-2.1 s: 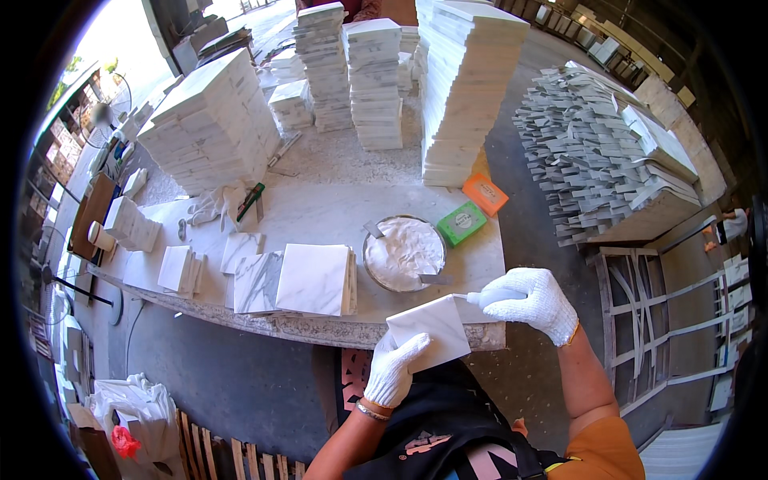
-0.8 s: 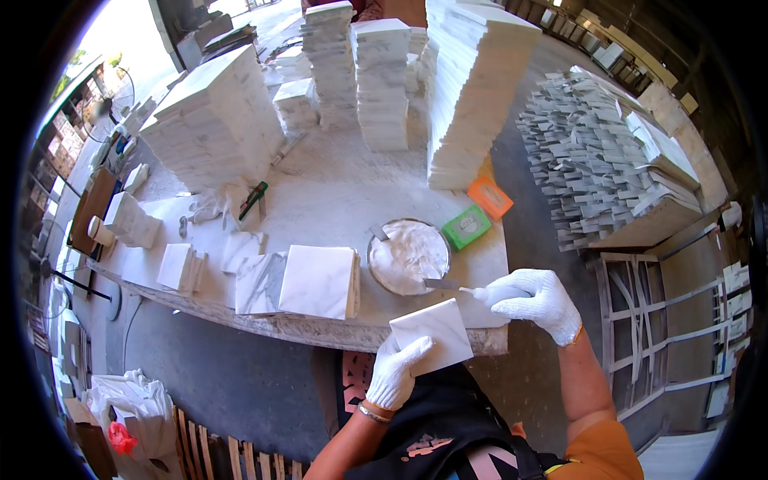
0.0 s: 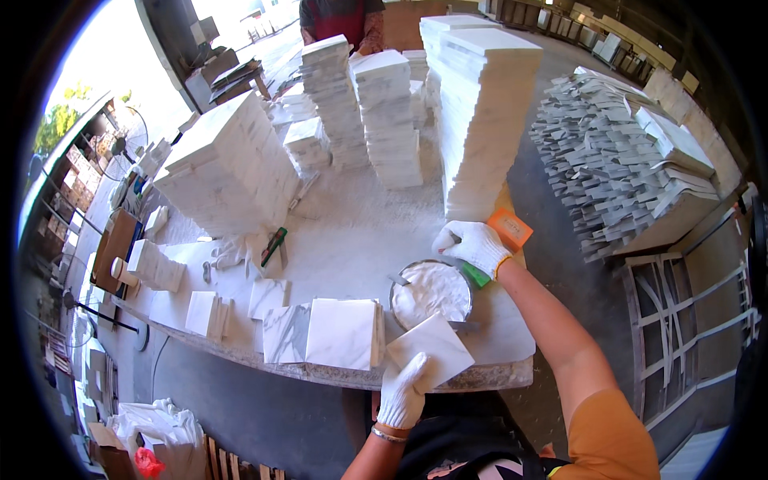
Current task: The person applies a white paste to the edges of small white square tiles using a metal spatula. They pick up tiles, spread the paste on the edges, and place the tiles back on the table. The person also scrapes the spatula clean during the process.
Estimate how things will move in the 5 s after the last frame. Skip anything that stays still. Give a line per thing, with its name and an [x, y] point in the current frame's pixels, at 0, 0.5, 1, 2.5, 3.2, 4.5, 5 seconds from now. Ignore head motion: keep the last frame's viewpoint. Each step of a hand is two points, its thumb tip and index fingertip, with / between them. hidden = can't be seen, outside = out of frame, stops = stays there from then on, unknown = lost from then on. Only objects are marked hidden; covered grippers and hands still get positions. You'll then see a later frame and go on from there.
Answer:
flat metal spatula blade: [464, 326] [464, 326] [461, 325] [461, 297] [457, 302] [460, 304] [470, 297]
right hand: [444, 249]/[449, 239] [481, 311]/[480, 300] [468, 330]/[462, 321] [480, 290]/[471, 286] [482, 298]/[472, 290] [485, 301]/[475, 294] [494, 294]/[484, 289]

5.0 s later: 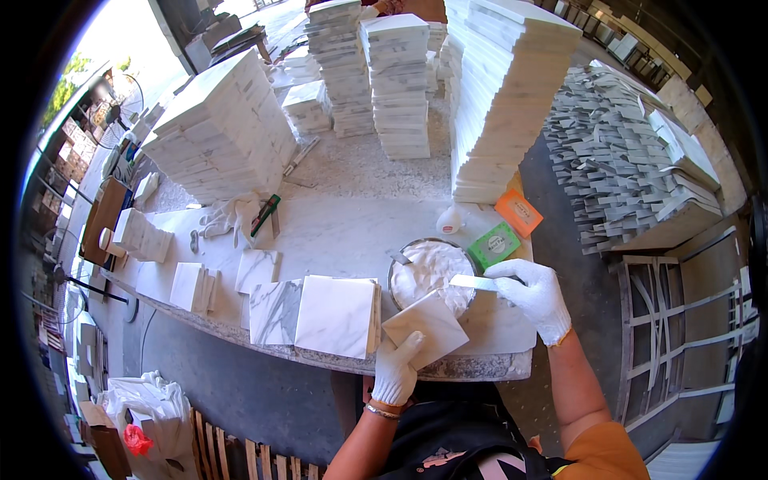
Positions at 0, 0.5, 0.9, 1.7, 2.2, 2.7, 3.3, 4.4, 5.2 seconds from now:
small white glue bottle: [450, 221] [450, 221] [462, 213] [468, 291] [466, 292] [466, 291] [466, 291] [465, 288] [442, 219]
right hand: [499, 281]/[490, 275] [472, 232]/[479, 216] [460, 227]/[460, 214] [483, 301]/[473, 285] [480, 305]/[471, 285] [482, 302]/[473, 283] [483, 301]/[473, 283] [484, 297]/[472, 283] [442, 226]/[446, 215]

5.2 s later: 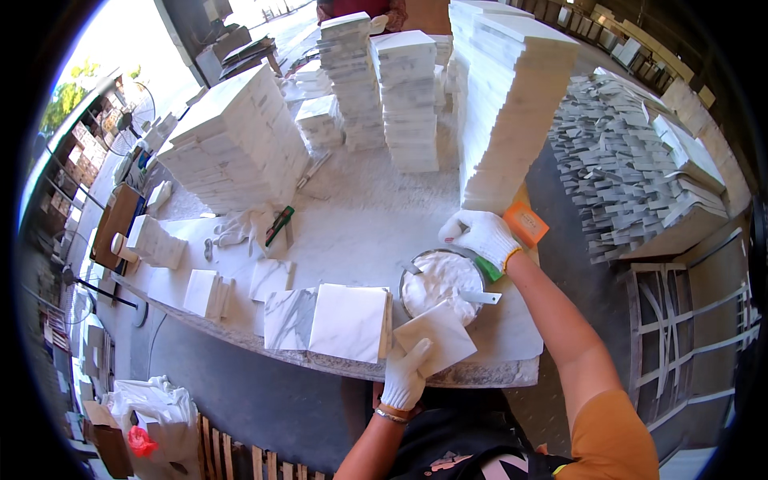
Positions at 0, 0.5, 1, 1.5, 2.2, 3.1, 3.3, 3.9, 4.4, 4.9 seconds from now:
white square marble tile: [434, 340] [434, 338] [434, 337] [435, 335] [462, 340] [512, 330] [512, 330] [522, 330] stops
flat metal spatula blade: hidden [476, 296] [474, 286] [483, 281] [522, 318] [551, 345] [551, 340] [540, 334] stops
left hand: [425, 343]/[422, 325] [425, 341]/[423, 323] [427, 338]/[423, 321] [429, 333]/[424, 320] [466, 331]/[457, 316] [521, 320]/[522, 298] [513, 349]/[519, 303] [513, 359]/[525, 312] [513, 358]/[523, 311] unknown
right hand: [451, 238]/[455, 227] [489, 292]/[488, 277] [489, 285]/[480, 278] [501, 288]/[497, 276] [532, 331]/[535, 312] [566, 357]/[559, 348] [565, 352]/[559, 337] [553, 349]/[551, 334] [550, 352]/[551, 335] [550, 359]/[550, 336]

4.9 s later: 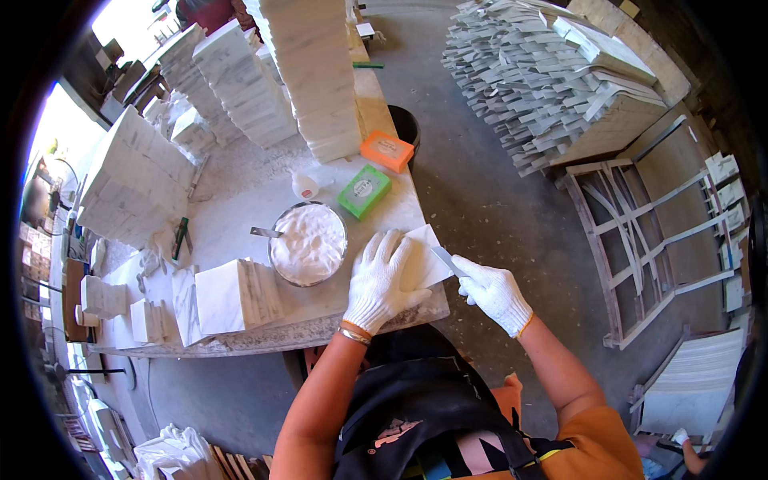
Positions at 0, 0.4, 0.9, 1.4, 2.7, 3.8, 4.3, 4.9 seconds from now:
white square marble tile: [419, 258] [419, 257] [420, 258] [420, 259] [418, 257] [402, 272] stops
flat metal spatula blade: [448, 260] [413, 277] [437, 252] [437, 263] [465, 261] [432, 283] stops
right hand: [464, 284]/[454, 259] [434, 289]/[419, 270] [460, 269]/[448, 253] [456, 276]/[445, 258] [480, 284]/[476, 263] [449, 284]/[444, 270] [447, 283]/[441, 271] [450, 276]/[446, 261]

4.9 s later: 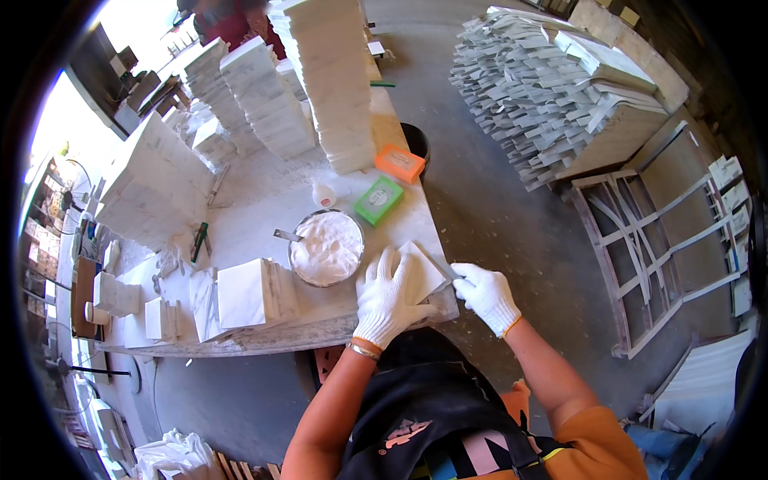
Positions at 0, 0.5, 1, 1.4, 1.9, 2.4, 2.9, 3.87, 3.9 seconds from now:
flat metal spatula blade: [443, 286] [456, 258] [437, 241] [420, 258] [409, 271] [415, 259] [423, 266] [421, 251] [421, 251]
left hand: [428, 305]/[408, 255] [421, 294]/[417, 268] [403, 272]/[397, 256] [404, 283]/[397, 263] [407, 278]/[401, 264] stops
right hand: [459, 281]/[455, 267] [475, 274]/[466, 265] [461, 241]/[455, 239] [442, 251]/[427, 242] [429, 258]/[413, 253] [437, 254]/[421, 245] [445, 260]/[429, 251] stops

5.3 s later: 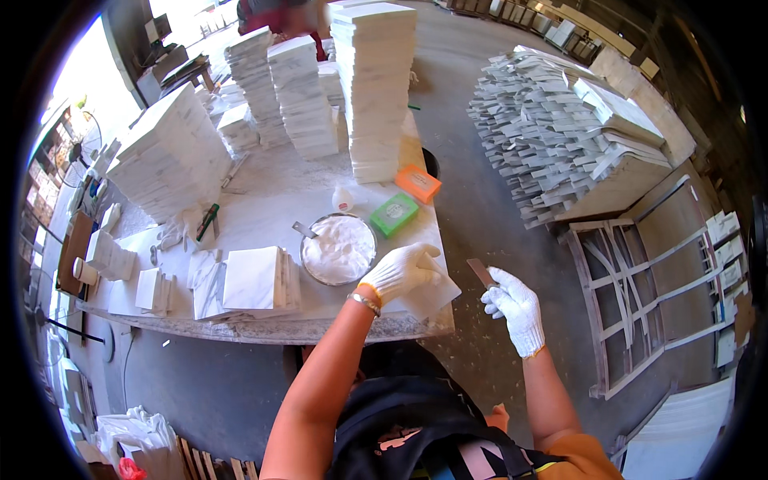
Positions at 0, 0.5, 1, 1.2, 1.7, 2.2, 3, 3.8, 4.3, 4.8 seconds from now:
white square marble tile: [427, 289] [428, 284] [426, 286] [427, 285] [425, 285] [433, 304] [394, 333] [375, 317] [399, 296] [398, 299]
flat metal spatula blade: [481, 272] [455, 279] [445, 290] [446, 283] [435, 301] [469, 276] [416, 327] [422, 270] [407, 286] [402, 295]
left hand: [436, 274]/[435, 252] [434, 308]/[427, 265] [430, 315]/[420, 267] [431, 315]/[420, 267] [430, 311]/[420, 264] [433, 324]/[430, 298] [387, 348]/[401, 331] [377, 333]/[375, 313] [397, 310]/[395, 294] [391, 305]/[398, 292]
right hand: [493, 291]/[490, 272] [475, 290]/[465, 277] [465, 297]/[456, 285] [460, 298]/[454, 284] [460, 307]/[454, 291] [480, 296]/[474, 282] [425, 329]/[420, 322] [439, 284]/[432, 266] [428, 281]/[415, 271] [425, 286]/[406, 282]

